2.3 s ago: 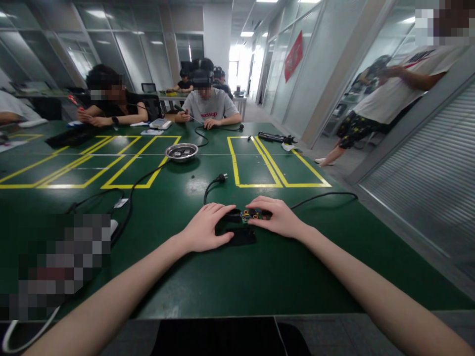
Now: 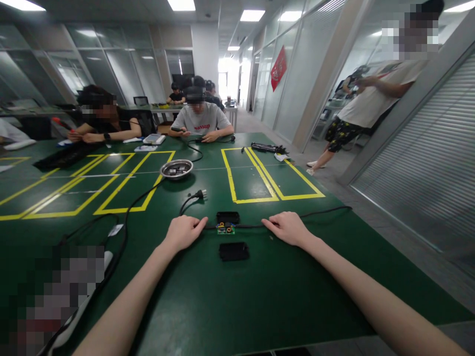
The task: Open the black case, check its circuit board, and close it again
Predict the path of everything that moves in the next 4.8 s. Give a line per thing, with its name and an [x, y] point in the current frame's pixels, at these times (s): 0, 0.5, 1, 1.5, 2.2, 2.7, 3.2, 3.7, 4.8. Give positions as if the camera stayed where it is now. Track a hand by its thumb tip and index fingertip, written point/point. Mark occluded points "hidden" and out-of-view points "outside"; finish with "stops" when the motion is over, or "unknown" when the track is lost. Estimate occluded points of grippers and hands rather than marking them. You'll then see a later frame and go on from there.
black case top half: [228, 217] [228, 217] [228, 217] [228, 217] [228, 217] [228, 217] [228, 217] [230, 219] [232, 236]
green circuit board with power cord: [226, 228] [230, 221] [232, 235] [233, 247] [234, 251] [234, 251] [235, 251] [234, 244] [233, 246]
left hand: [209, 219]/[195, 237] [212, 215]/[193, 229] [214, 227]/[191, 238] [219, 238]/[193, 243] [217, 253]/[208, 254] [212, 251]/[211, 254] [227, 248]/[219, 251] [221, 241]/[228, 226] [228, 256]/[233, 229]
right hand: [259, 221]/[276, 234] [269, 208]/[285, 224] [270, 216]/[290, 230] [267, 225]/[285, 234] [266, 241]/[288, 235] [265, 239]/[287, 235] [250, 248]/[253, 246] [245, 247]/[245, 247] [246, 245]/[238, 244]

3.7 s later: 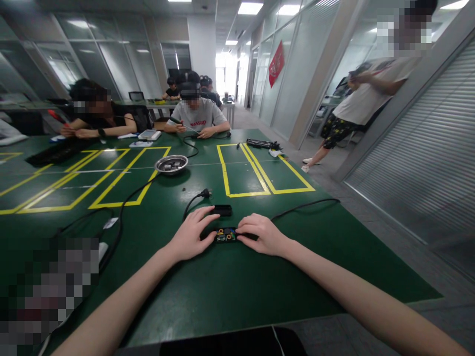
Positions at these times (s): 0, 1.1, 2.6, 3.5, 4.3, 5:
black case bottom half: [226, 239] [222, 241] [228, 242] [225, 240] [227, 241] [283, 185]
black case top half: [221, 211] [223, 226] [228, 235] [225, 234] [227, 235] [283, 181]
left hand: [214, 233]/[221, 219] [220, 247]/[226, 221] [220, 245]/[226, 232] [226, 236]/[221, 237] [231, 241]/[227, 238] [225, 245]/[230, 231]
right hand: [237, 238]/[237, 238] [237, 237]/[230, 235] [237, 246]/[229, 235] [238, 242]/[226, 234] [235, 236]/[227, 231] [281, 186]/[280, 175]

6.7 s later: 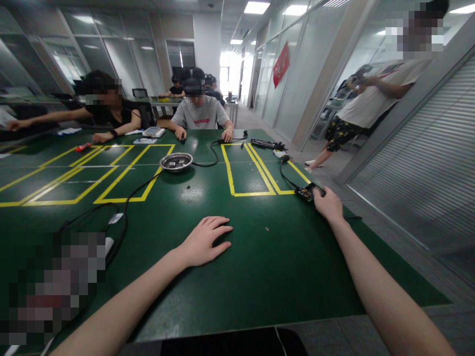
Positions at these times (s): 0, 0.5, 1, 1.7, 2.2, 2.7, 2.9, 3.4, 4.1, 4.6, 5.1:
black case bottom half: [304, 198] [307, 195] [311, 195] [236, 249] [241, 255] [238, 256] [236, 256] [235, 255] stops
black case top half: [315, 188] [315, 192] [302, 192] [223, 239] [232, 224] [232, 219] stops
green circuit board with power cord: [304, 194] [307, 192] [315, 191] [239, 241] [244, 233] [239, 233] [234, 237] [229, 236] stops
left hand: [229, 244]/[234, 232] [228, 244]/[233, 231] [229, 244]/[234, 231] [236, 252]/[238, 230] [232, 253]/[238, 227] [228, 254]/[233, 226] [225, 250]/[230, 225] [224, 248]/[229, 225] [223, 248]/[233, 222] stops
right hand: [312, 189]/[315, 187] [301, 193]/[308, 190] [306, 195]/[310, 189] [241, 249]/[231, 235] [246, 240]/[238, 228] [252, 233]/[252, 233] [246, 236]/[246, 236] [241, 235]/[243, 237] [241, 234]/[242, 235] stops

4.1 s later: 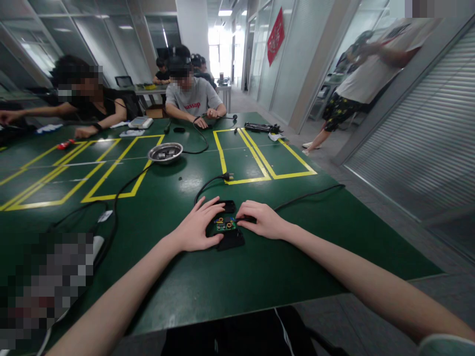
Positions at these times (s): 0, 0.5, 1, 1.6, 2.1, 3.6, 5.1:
black case bottom half: [230, 241] [230, 242] [230, 240] [229, 240] [229, 240] [225, 228] [230, 231]
black case top half: [225, 207] [225, 206] [225, 205] [222, 206] [222, 206] [222, 206] [230, 224]
green circuit board with power cord: [226, 224] [225, 223] [226, 222] [226, 221] [229, 237] [225, 223] hidden
left hand: [220, 237]/[228, 211] [221, 237]/[229, 208] [221, 235]/[229, 208] [212, 220]/[204, 220] [218, 239]/[214, 239] [217, 233]/[211, 230] [222, 236]/[220, 224]
right hand: [237, 222]/[238, 223] [237, 221]/[237, 221] [238, 220]/[238, 220] [238, 219]/[237, 219] [240, 231]/[242, 235] [234, 232]/[238, 227] [236, 234]/[234, 228]

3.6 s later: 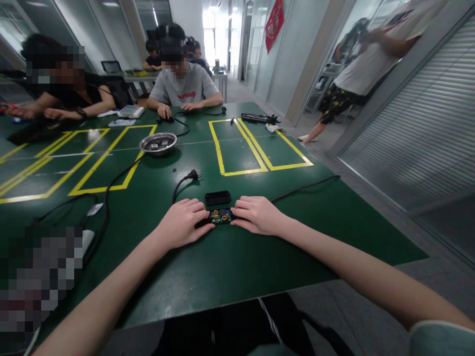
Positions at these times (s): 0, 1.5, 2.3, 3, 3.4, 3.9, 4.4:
black case bottom half: [220, 221] [226, 223] [220, 218] [221, 218] [222, 217] [226, 218] [249, 179]
black case top half: [217, 198] [226, 216] [220, 212] [221, 212] [222, 210] [226, 212] [250, 174]
left hand: [213, 226]/[207, 223] [218, 228]/[216, 217] [221, 222]/[215, 215] [222, 218]/[219, 213] [222, 218]/[218, 210] [223, 217]/[222, 213] [218, 216]/[225, 196]
right hand: [230, 225]/[234, 219] [232, 226]/[230, 221] [226, 219]/[220, 209] [233, 219]/[221, 213] [231, 218]/[221, 207] [230, 218]/[218, 207] [257, 179]/[247, 166]

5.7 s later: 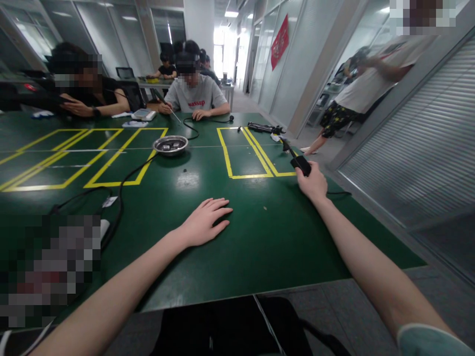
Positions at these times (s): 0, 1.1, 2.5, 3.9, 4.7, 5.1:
black case bottom half: [301, 168] [295, 175] [292, 180] [231, 232] stops
black case top half: [301, 164] [297, 171] [301, 173] [227, 217] [223, 200] [229, 199]
green circuit board with power cord: hidden hidden [292, 177] [233, 226] [244, 210] [229, 216]
left hand: [227, 223]/[232, 213] [227, 224]/[233, 213] [227, 224]/[232, 213] [236, 238]/[235, 217] [225, 227]/[225, 196] [225, 226]/[231, 204]
right hand: [295, 170]/[302, 164] [291, 174]/[297, 168] [300, 170]/[305, 165] [232, 237]/[224, 225] [254, 210]/[259, 207] [240, 215]/[247, 215]

